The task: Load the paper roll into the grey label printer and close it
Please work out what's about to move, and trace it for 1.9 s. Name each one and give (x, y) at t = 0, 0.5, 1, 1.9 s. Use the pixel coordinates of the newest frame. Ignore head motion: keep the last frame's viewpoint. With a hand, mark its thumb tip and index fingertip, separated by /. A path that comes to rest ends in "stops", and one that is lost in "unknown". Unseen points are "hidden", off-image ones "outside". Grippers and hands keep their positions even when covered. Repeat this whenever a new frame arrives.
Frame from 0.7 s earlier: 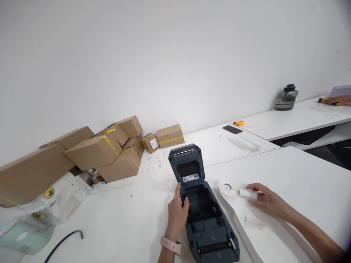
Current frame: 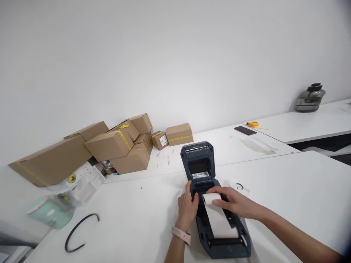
left hand: (196, 192)/(192, 180) (195, 193)/(193, 183) (197, 194)/(197, 189) (215, 230)/(212, 207)
right hand: (212, 199)/(206, 194) (220, 207)/(208, 201) unknown

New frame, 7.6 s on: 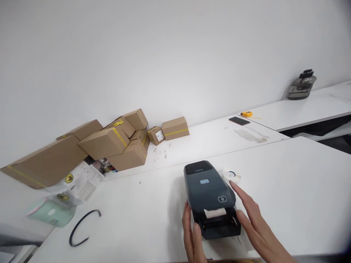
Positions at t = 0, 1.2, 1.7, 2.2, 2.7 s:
grey label printer: (210, 198) (205, 189) stops
small white paper roll: hidden (204, 194) (205, 197) (254, 194) (246, 195)
left hand: (193, 221)/(188, 206) (194, 184)/(185, 175) (190, 184)/(184, 174) stops
right hand: (236, 208)/(231, 186) (205, 190)/(203, 193) (205, 195)/(201, 192) (254, 202)/(251, 193) (254, 190)/(245, 180)

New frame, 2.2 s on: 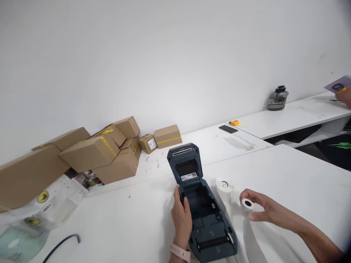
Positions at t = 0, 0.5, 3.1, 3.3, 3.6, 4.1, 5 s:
grey label printer: (200, 204) (200, 204) (199, 207) (203, 212) stops
small white paper roll: (247, 206) (240, 207) stops
right hand: (248, 214)/(245, 205) (247, 200)/(237, 190) (198, 151)/(189, 153) (214, 189)/(203, 182) (225, 228)/(214, 219) (225, 226)/(225, 205) (229, 232)/(224, 208)

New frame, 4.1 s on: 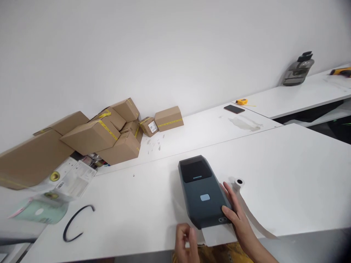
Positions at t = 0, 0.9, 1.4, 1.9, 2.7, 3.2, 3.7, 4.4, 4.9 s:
grey label printer: (203, 192) (204, 191) (204, 193) (201, 191) (204, 192) (198, 189) (197, 180) stops
left hand: (193, 225)/(195, 228) (187, 215)/(185, 206) (219, 233)/(224, 247) unknown
right hand: (223, 201)/(224, 183) (226, 206)/(224, 185) (229, 213)/(215, 199) (210, 211)/(203, 200) (227, 216)/(224, 190) (216, 205)/(201, 181) (180, 123)/(184, 134) (199, 188)/(188, 173) unknown

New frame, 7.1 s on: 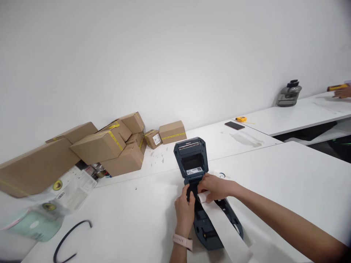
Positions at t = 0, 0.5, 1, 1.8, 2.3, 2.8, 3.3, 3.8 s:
grey label printer: (203, 196) (204, 196) (204, 194) (204, 194) (209, 203) (210, 208) (210, 208) (213, 213)
left hand: (190, 192)/(190, 185) (195, 192)/(194, 184) (207, 226)/(206, 207) unknown
right hand: (209, 202)/(204, 197) (194, 197)/(191, 191) unknown

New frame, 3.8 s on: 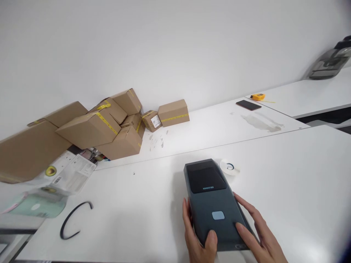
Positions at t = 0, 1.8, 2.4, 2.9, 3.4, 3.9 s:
grey label printer: (215, 205) (215, 205) (210, 193) (207, 187) stops
small white paper roll: (209, 197) (209, 197) (209, 197) (209, 197) (209, 196) (266, 206)
right hand: (238, 221)/(237, 198) (230, 240)/(228, 214) (207, 150)/(208, 126) (221, 140)/(213, 135) (205, 195)/(205, 199) (270, 210)/(250, 197)

